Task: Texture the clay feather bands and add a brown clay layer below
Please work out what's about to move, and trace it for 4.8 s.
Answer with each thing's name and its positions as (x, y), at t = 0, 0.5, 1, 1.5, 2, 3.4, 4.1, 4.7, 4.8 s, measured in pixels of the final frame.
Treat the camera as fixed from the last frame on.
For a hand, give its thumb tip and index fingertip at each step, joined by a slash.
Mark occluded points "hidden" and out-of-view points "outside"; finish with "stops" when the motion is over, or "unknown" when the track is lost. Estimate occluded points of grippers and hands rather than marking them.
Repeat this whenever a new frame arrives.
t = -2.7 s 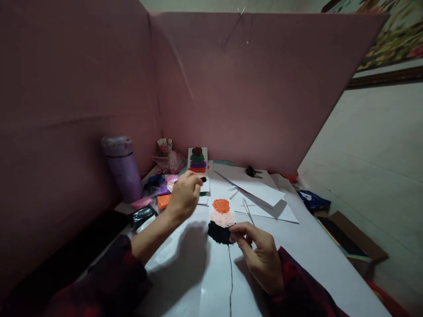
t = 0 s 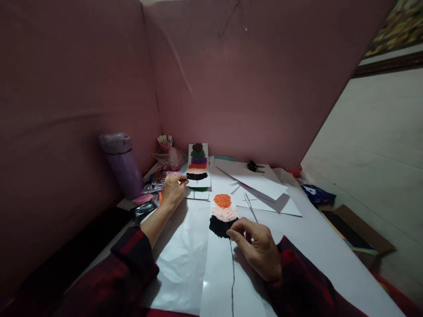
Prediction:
small piece of brown clay: hidden hidden hidden (230, 216) (232, 221) (234, 222) stops
left hand: (186, 181)/(188, 181) (186, 182)/(188, 182) (190, 179)/(190, 180) (233, 210)/(231, 210) (236, 211)/(233, 220) (237, 217)/(237, 220) (238, 219)/(234, 216) stops
right hand: (231, 229)/(231, 238) (231, 229)/(232, 239) (232, 227)/(231, 238) (237, 223)/(233, 218) stops

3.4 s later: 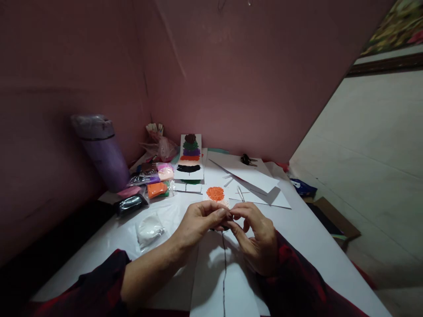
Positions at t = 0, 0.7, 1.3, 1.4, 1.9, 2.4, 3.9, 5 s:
small piece of brown clay: (228, 216) (229, 214) (229, 217) (230, 218) (230, 218) (226, 204) (227, 215) (228, 213)
left hand: (233, 211)/(231, 214) (234, 213)/(229, 209) (232, 211)/(227, 208) (232, 213)/(228, 210) (236, 216)/(230, 215) (223, 200)/(218, 201) (233, 212)/(229, 217) (234, 213)/(228, 215)
right hand: (229, 218)/(228, 216) (231, 218)/(230, 218) (231, 219)/(228, 216) (231, 219)/(229, 215) (232, 220)/(226, 219) (237, 208)/(238, 207) (226, 220)/(227, 217) (227, 219)/(226, 211)

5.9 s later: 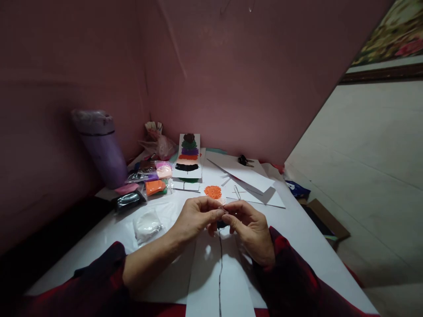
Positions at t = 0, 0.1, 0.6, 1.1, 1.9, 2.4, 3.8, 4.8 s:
left hand: (232, 210)/(224, 212) (231, 209)/(224, 212) (228, 205)/(223, 204) (227, 205)/(220, 210) (229, 208)/(225, 210) (222, 200)/(218, 203) (228, 208)/(223, 204) (226, 206)/(222, 202)
right hand: (222, 214)/(223, 212) (223, 213)/(223, 213) (226, 210)/(226, 205) (225, 211)/(227, 213) (224, 213)/(223, 209) (230, 204)/(232, 205) (228, 205)/(225, 206) (229, 204)/(226, 205)

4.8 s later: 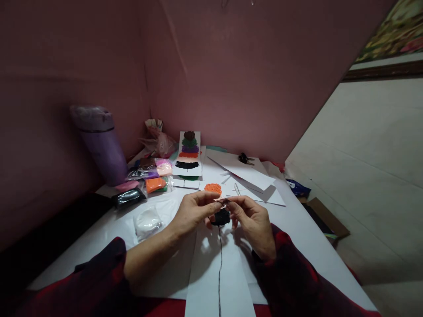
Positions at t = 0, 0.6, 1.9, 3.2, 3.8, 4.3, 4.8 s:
left hand: (226, 203)/(222, 199) (230, 212)/(226, 210) (230, 209)/(226, 208) (221, 202)/(222, 200) (232, 213)/(228, 231) (152, 156)/(156, 157) (155, 170)/(153, 166)
right hand: (228, 201)/(226, 203) (223, 207)/(223, 206) (223, 210)/(224, 210) (230, 211)/(221, 204) (222, 226)/(217, 202) (235, 199)/(232, 207) (233, 201)/(232, 212)

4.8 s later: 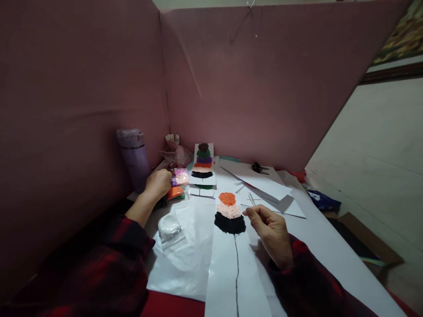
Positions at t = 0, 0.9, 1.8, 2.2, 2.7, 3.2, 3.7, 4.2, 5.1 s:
clear plastic bag of brown clay: (170, 173) (239, 209) (230, 208) (233, 211) (226, 209) (230, 209) (229, 212) stops
left hand: (175, 178)/(172, 175) (238, 203)/(233, 211) (241, 222)/(245, 222) (233, 220)/(233, 226) (235, 221)/(238, 231) (232, 204)/(226, 193) (236, 214)/(222, 202) (230, 220)/(222, 205) (236, 218)/(224, 207)
right hand: (247, 208)/(247, 219) (248, 217)/(245, 215) (242, 222)/(236, 222) (245, 217)/(244, 226) (245, 224)/(234, 218) (244, 214)/(237, 208) (236, 219)/(232, 222) (235, 227)/(231, 227) (235, 224)/(236, 228)

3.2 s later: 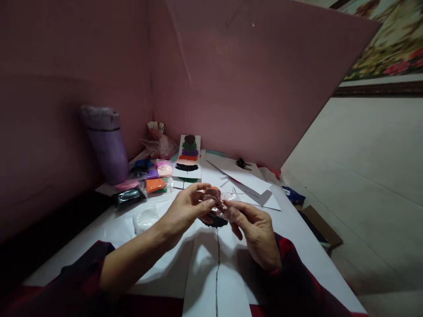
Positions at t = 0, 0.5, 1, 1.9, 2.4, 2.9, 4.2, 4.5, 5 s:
left hand: (219, 198)/(213, 187) (221, 208)/(207, 196) (215, 214)/(208, 199) (221, 212)/(209, 201) (223, 212)/(209, 202) (220, 209)/(206, 198) (220, 209)/(208, 199) (220, 208)/(208, 198) (217, 205)/(205, 196)
right hand: (229, 208)/(223, 202) (221, 214)/(216, 216) (219, 222)/(216, 222) (220, 218)/(221, 223) (221, 219)/(218, 219) (221, 218)/(218, 217) (220, 218)/(224, 226) (226, 208)/(227, 215) (228, 205)/(230, 212)

